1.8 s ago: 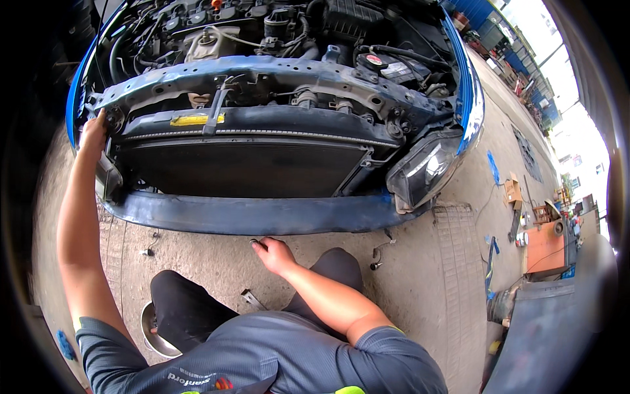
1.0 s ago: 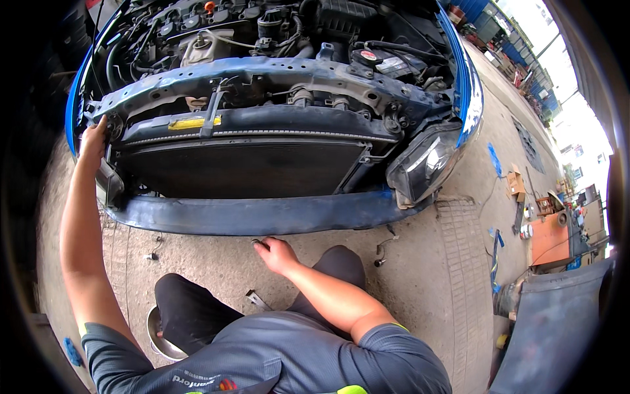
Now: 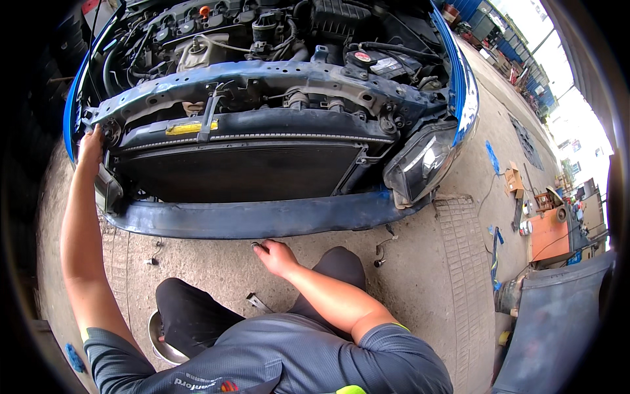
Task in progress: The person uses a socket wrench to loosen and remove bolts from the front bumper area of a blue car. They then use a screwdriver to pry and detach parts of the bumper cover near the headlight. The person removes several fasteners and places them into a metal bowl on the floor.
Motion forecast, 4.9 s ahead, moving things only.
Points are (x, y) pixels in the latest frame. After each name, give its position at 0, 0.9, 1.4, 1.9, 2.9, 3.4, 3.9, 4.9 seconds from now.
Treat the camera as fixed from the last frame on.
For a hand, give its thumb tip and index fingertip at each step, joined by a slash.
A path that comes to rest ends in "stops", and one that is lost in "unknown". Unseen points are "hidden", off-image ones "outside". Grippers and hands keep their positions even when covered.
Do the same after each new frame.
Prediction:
socket wrench: (261, 247) (265, 246) (270, 244) (269, 244) (261, 247) (265, 246) (272, 245) (279, 245)
small metal bolt: (100, 129) (105, 126) (106, 127) (107, 121) (102, 129) (101, 130) (107, 121) (112, 120)
left hand: (100, 123)/(101, 136) (106, 122)/(107, 131) (104, 122)/(107, 133) (111, 128)/(104, 127) (103, 126)/(99, 127) (100, 124)/(99, 137) (113, 127)/(107, 124) (113, 115)/(114, 128)
right hand: (255, 247)/(262, 250) (259, 248)/(265, 249) (263, 246)/(269, 247) (262, 247)/(269, 248) (255, 248)/(263, 251) (259, 247)/(266, 250) (266, 247)/(273, 249) (273, 247)/(282, 250)

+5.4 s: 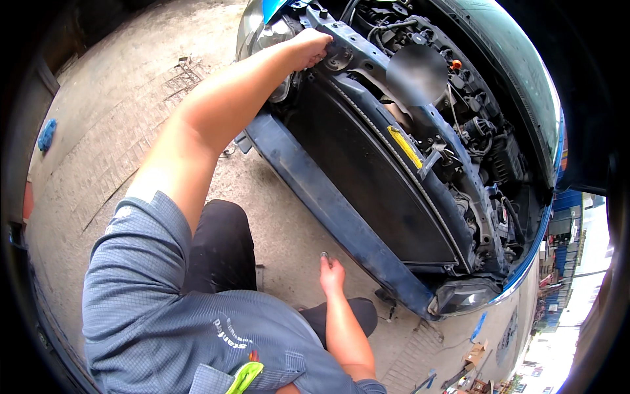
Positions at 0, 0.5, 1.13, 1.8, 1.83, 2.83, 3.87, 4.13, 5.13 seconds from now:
socket wrench: (327, 259) (326, 260) (327, 261) (327, 261) (327, 261) (327, 262) (309, 271) (307, 274) hidden
small metal bolt: (331, 41) (330, 40) (334, 42) (335, 42) (337, 42) (333, 42) (300, 166) (294, 160) (175, 235)
left hand: (333, 40)/(326, 51) (332, 39)/(323, 49) (335, 37)/(332, 48) (334, 42)/(329, 51) (335, 42)/(328, 49) (337, 43)/(327, 43) (297, 168)/(296, 173) (292, 162)/(293, 166) (176, 238)/(172, 237)
right hand: (322, 257)/(324, 263) (322, 258)/(325, 264) (324, 260)/(326, 266) (323, 261)/(327, 266) (324, 262)/(327, 266) (323, 263)/(327, 266) (309, 276)/(316, 276) (309, 279)/(316, 279) (298, 269)/(305, 271)

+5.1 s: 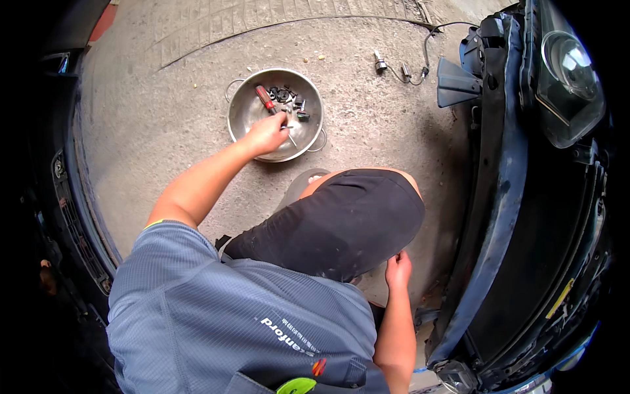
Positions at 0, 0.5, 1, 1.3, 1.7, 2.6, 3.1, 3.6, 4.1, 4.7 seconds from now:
red-handled screwdriver: (274, 109) (276, 107) (292, 89) (547, 102) hidden (590, 105) (600, 129) hidden hidden hidden
left hand: (287, 133)/(283, 127) (265, 114)/(274, 104) (266, 92)/(264, 85) (484, 71)/(475, 52) (581, 85)/(573, 69) (573, 91)/(558, 82) (583, 117)/(567, 97) (579, 110)/(564, 101) (580, 126)/(565, 106) (577, 121)/(571, 106)
right hand: (391, 250)/(393, 255) (377, 243)/(380, 244) (357, 229)/(361, 222) (367, 224)/(373, 216) (407, 253)/(410, 246) (476, 268)/(485, 263) (477, 264)/(484, 259) (479, 262)/(485, 258) (477, 264)/(484, 259) (482, 260)/(487, 257)

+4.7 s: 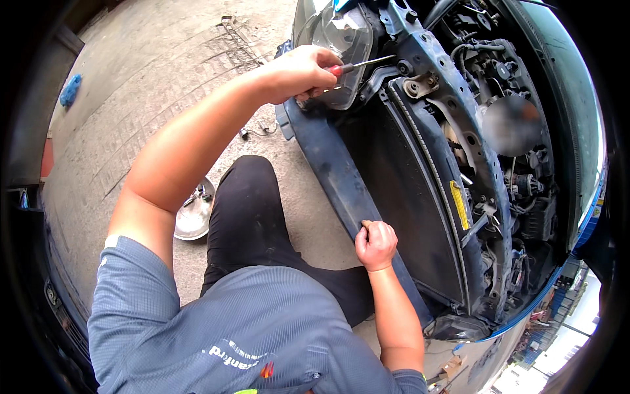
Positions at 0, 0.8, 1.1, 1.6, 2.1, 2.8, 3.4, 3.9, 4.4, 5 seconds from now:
red-handled screwdriver: (348, 68) (364, 58) (365, 71) (355, 53) (366, 56) (365, 66) (330, 87) (337, 206) (321, 200) (165, 189)
small screw: (396, 56) (395, 56) (395, 57) (395, 55) (396, 56) (396, 57) (389, 56) (394, 174) (367, 173) (159, 167)
left hand: (336, 81)/(341, 70) (324, 60)/(322, 58) (337, 74)/(334, 65) (330, 50)/(329, 49) (327, 52)/(323, 52) (344, 62)/(339, 54) (329, 89)/(328, 85) (334, 223)/(331, 213) (318, 209)/(316, 201) (176, 190)/(175, 194)
right hand: (365, 228)/(365, 224) (361, 232)/(362, 226) (360, 228)/(361, 224) (361, 225)/(363, 221) (360, 226)/(361, 223) (361, 224)/(362, 221) (365, 222)/(365, 220) (366, 220)/(367, 218) (367, 218)/(367, 217) (374, 218)/(373, 214)

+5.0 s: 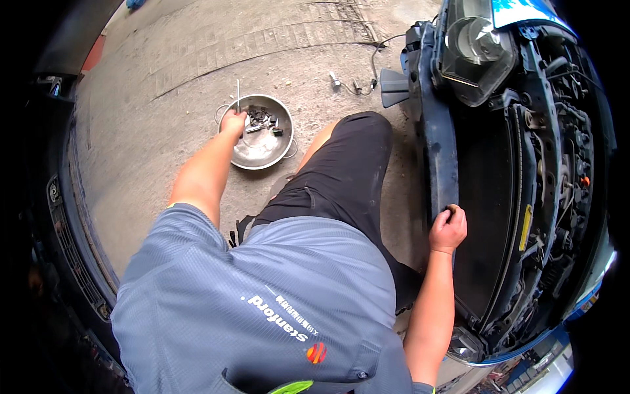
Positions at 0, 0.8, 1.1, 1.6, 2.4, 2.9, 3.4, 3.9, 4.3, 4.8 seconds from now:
red-handled screwdriver: (238, 106) (258, 129) (261, 130) (267, 144) hidden hidden hidden hidden hidden hidden
small screw: (238, 82) (271, 112) hidden hidden hidden hidden hidden hidden hidden hidden
left hand: (245, 113)/(241, 116) (251, 140)/(252, 141) (252, 141)/(252, 139) (322, 71)/(320, 65) (372, 184)/(376, 175) (372, 193)/(376, 183) (369, 186)/(372, 176) (371, 188)/(374, 177) (371, 186)/(375, 175) (369, 180)/(375, 172)
right hand: (449, 211)/(450, 207) (451, 213)/(452, 209) (449, 213)/(450, 209) (446, 209)/(447, 207) (414, 227)/(422, 225) (361, 230)/(361, 225) (366, 228)/(371, 220) (373, 237)/(377, 229) stops

